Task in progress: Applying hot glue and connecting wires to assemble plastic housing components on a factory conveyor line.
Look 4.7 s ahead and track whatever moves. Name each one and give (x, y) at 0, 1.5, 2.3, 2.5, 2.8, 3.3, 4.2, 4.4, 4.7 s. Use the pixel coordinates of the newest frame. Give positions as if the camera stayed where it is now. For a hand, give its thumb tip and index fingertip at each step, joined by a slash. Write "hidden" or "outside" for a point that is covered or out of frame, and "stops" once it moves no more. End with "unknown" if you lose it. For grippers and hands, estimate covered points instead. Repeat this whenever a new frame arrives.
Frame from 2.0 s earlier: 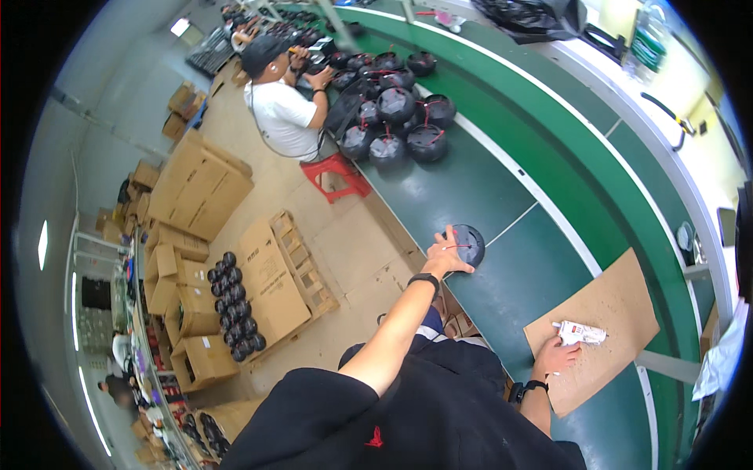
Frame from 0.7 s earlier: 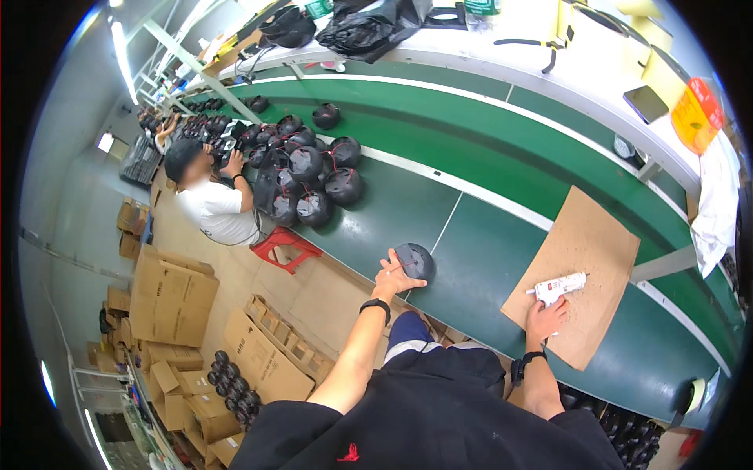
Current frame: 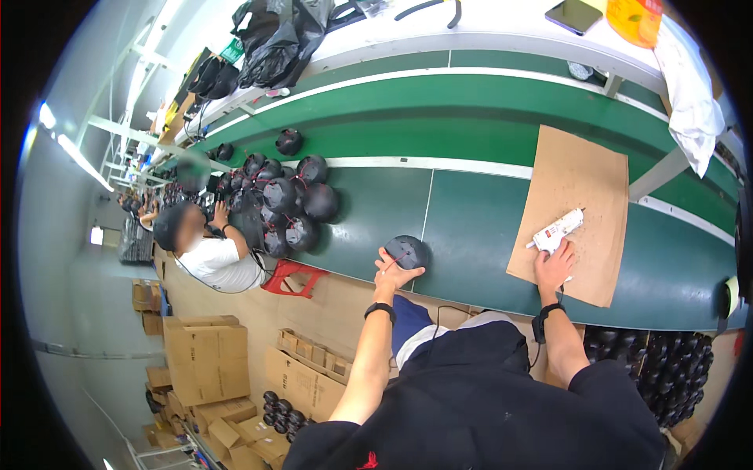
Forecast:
right hand: (548, 252)/(566, 238) (557, 275)/(574, 265) stops

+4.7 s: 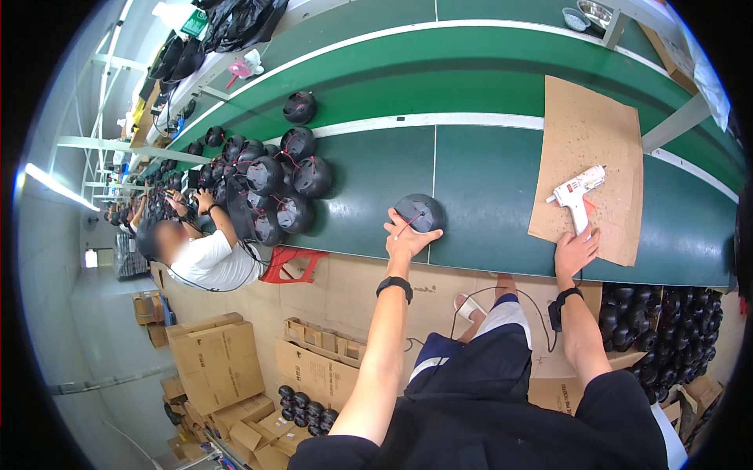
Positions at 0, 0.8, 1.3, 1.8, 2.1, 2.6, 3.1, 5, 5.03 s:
black round plastic housing with red wires: (419, 214) (419, 213) (421, 213) (430, 178) (463, 169) stops
black round plastic housing with red wires: (300, 107) (300, 107) (300, 107) (300, 107) (300, 107) (324, 98) (339, 110) (381, 192) (381, 192)
white hot glue gun: (576, 188) (576, 188) (576, 188) (576, 188) (576, 188) (576, 188) (576, 188) (415, 225) (417, 226)
left hand: (439, 237)/(390, 210) (436, 235)/(387, 209) (437, 234)/(385, 208) (445, 202)/(396, 166) (402, 166)/(394, 151) (329, 121)/(319, 113) (350, 132)/(341, 127) (395, 191)/(393, 187) (395, 189)/(392, 189)

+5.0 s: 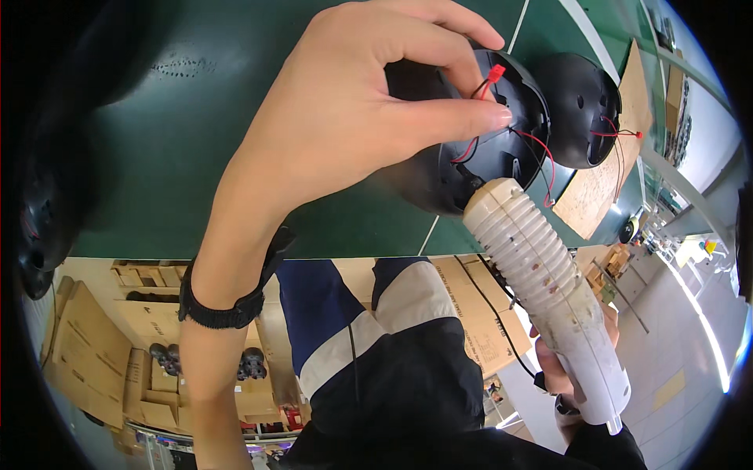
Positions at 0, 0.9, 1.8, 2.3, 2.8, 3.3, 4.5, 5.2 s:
black round plastic housing with red wires: (472, 129) (462, 127) (492, 121) (479, 155) (476, 144) (496, 142) (484, 130) (357, 119)
white hot glue gun: (553, 300) (563, 298) (560, 290) (564, 290) (563, 267) (568, 274) (589, 263) (611, 163)
left hand: (492, 114)/(462, 96) (522, 88)/(499, 61) (391, 71)/(385, 61) (488, 138)/(503, 126) (534, 115)/(538, 105) (594, 119)/(583, 107) (423, 228)/(530, 79) (369, 205)/(279, 39)
right hand: (524, 333)/(536, 305) (539, 331)/(550, 303) (523, 310)/(538, 285) (515, 318)/(532, 289) (531, 297)/(551, 277) (533, 306)/(553, 289) (547, 303)/(559, 275) (591, 176)/(604, 171)

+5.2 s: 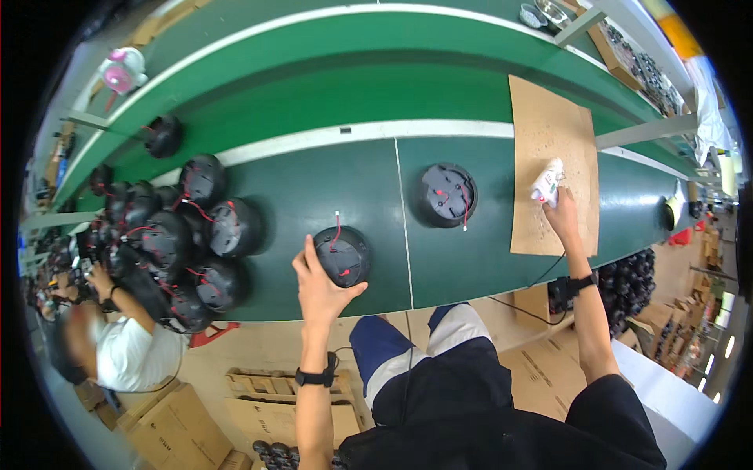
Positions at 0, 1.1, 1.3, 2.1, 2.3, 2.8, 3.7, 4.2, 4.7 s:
black round plastic housing with red wires: (447, 194) (420, 174) (420, 242) (265, 400) (256, 392) (252, 423) (259, 438) stops
black round plastic housing with red wires: (340, 256) (401, 424) (442, 433) (346, 436) (297, 436) (277, 438) stops
left hand: (362, 287)/(306, 238) (413, 415)/(389, 429) (446, 423)/(440, 438) (354, 426)/(352, 438) (298, 426)/(305, 439) (279, 430)/(289, 443) (298, 420)/(297, 421) (390, 435)/(389, 430) (374, 443)/(372, 438)
right hand: (546, 204)/(554, 191) (415, 188)/(409, 124) (426, 250)/(411, 193) (281, 395)/(246, 387) (269, 387)/(241, 382) (261, 419)/(244, 421) (256, 324)/(252, 317) (292, 404)/(293, 400) (366, 373)/(364, 361)

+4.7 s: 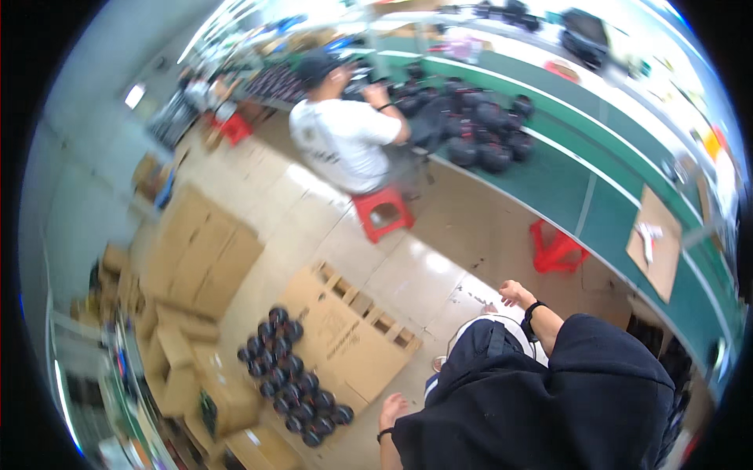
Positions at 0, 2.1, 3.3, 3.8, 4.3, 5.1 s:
black round plastic housing with red wires: (521, 107) (521, 107) (521, 107) (521, 107) (521, 107) (546, 129)
left hand: (400, 396)/(401, 392) (536, 223)/(512, 191) (530, 223)/(508, 192) (530, 221)/(509, 190) (527, 225)/(505, 198) (557, 136)/(536, 114)
right hand: (500, 292)/(498, 290) (620, 272)/(616, 289) (610, 262)/(606, 273) (609, 261)/(605, 273) (640, 269)/(641, 269) (635, 272)/(647, 266)

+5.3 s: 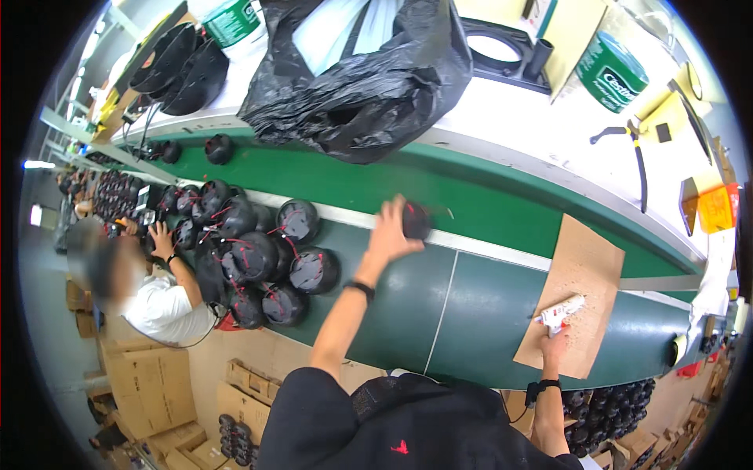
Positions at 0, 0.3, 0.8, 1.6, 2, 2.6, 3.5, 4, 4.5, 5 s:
black round plastic housing with red wires: (412, 221) (429, 312) (441, 330) stops
white hot glue gun: (561, 311) (562, 310) (526, 347) (474, 357) (468, 359) (464, 362) (466, 362) (467, 361) (472, 361) (474, 367)
left hand: (418, 248)/(398, 199) (438, 329)/(412, 287) (441, 316)/(440, 305) (449, 326)/(451, 323) (464, 318)/(456, 318) (464, 317)/(456, 317) (432, 333)/(435, 331) (434, 336)/(438, 333) (446, 341)/(444, 333) (430, 369)/(435, 365)
right hand: (547, 337)/(566, 323) (551, 328)/(565, 312) (524, 369)/(523, 352) (485, 375)/(486, 366) (481, 384)/(485, 367) (476, 383)/(482, 369) (479, 385)/(485, 373) (481, 385)/(487, 374) (488, 386)/(486, 369) (487, 387)/(490, 381)

